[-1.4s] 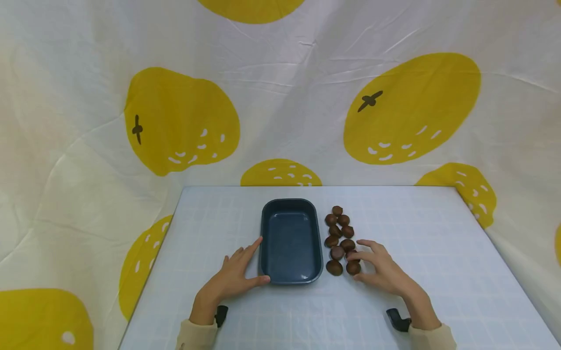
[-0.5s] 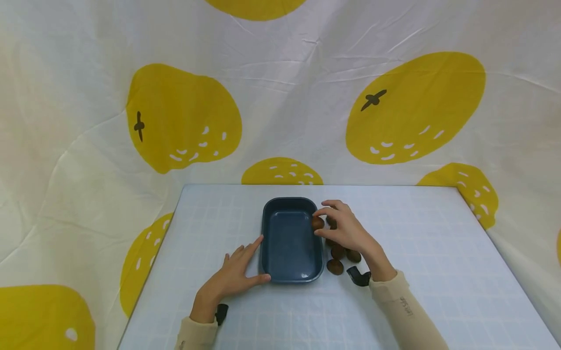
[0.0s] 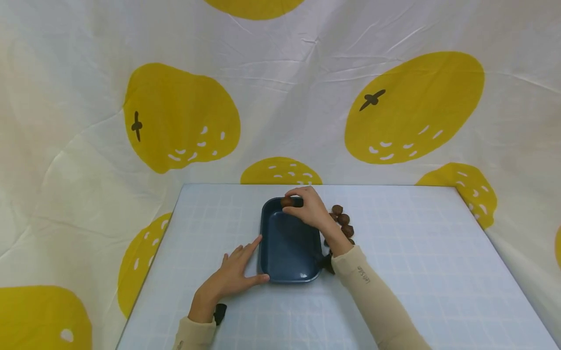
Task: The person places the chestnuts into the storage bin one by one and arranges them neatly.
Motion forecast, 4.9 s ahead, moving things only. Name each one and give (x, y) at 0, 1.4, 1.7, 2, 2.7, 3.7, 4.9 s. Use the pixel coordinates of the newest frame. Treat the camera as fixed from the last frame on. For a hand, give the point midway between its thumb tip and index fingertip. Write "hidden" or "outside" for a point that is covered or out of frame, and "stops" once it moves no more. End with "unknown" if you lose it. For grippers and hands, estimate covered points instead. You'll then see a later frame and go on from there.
brown chestnut: (287, 202) (275, 215) stops
right hand: (283, 204) (272, 216) (269, 214) (269, 204) (288, 203) (347, 233) (356, 259)

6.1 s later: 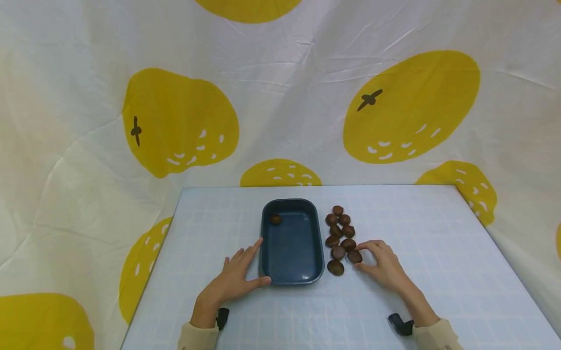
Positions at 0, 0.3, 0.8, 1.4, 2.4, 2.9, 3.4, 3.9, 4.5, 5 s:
brown chestnut: (355, 257) (353, 253) (342, 239) (307, 218) (277, 216) (273, 225) stops
right hand: (358, 260) (355, 256) (343, 243) (306, 221) (276, 218) (273, 227) (272, 229) (272, 220) (289, 203) (320, 208)

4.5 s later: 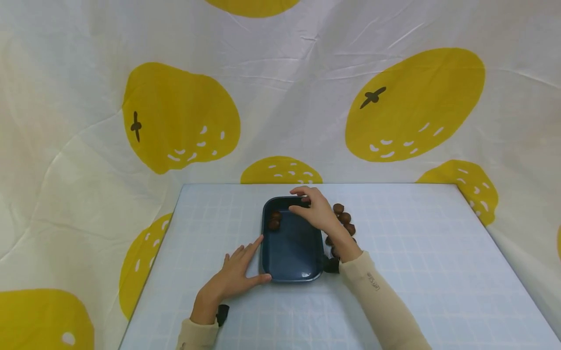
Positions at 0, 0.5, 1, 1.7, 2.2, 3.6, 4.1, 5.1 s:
brown chestnut: (349, 243) (349, 243) (349, 243) (349, 243) (350, 245) (334, 225) (309, 214) (275, 219)
right hand: (290, 201) (322, 207) (346, 225) (352, 244) (352, 248) (333, 228) (307, 218) (273, 222)

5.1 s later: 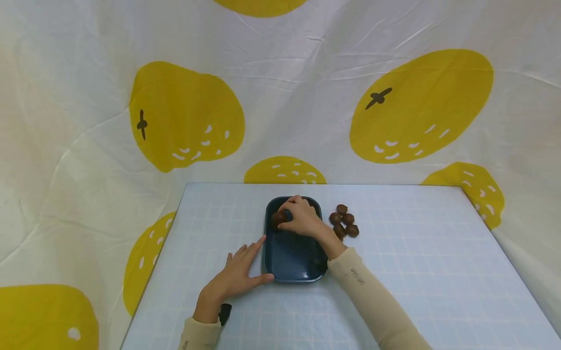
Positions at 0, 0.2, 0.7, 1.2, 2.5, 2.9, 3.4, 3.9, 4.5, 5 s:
brown chestnut: (279, 219) (277, 224) (277, 232) stops
brown chestnut: (352, 230) (352, 230) (352, 230) (352, 230) (352, 230) (352, 230) (353, 230) (353, 227) (329, 213) (287, 209)
right hand: (277, 222) (274, 228) (275, 237) (275, 236) (349, 219) (355, 231) (356, 233) (356, 230) (330, 217) (287, 213)

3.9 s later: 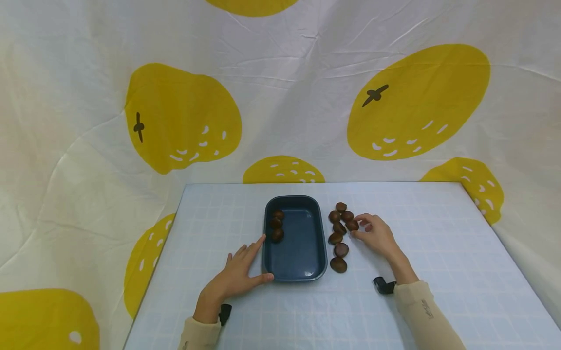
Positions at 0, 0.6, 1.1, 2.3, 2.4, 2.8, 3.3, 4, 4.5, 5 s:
brown chestnut: (352, 225) (327, 212) (285, 209) (276, 245) stops
right hand: (355, 228) (328, 216) (285, 213) (275, 249) (275, 249) (275, 246) (283, 216) (337, 205) (351, 212) (347, 218)

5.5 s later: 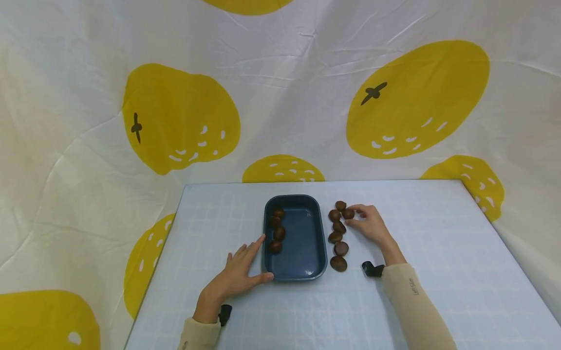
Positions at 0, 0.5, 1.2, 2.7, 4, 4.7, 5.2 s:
brown chestnut: (348, 214) (339, 209) (305, 209) (277, 253) (278, 259) stops
right hand: (347, 216) (338, 211) (302, 213) (276, 260) (288, 230) (333, 215) (341, 231)

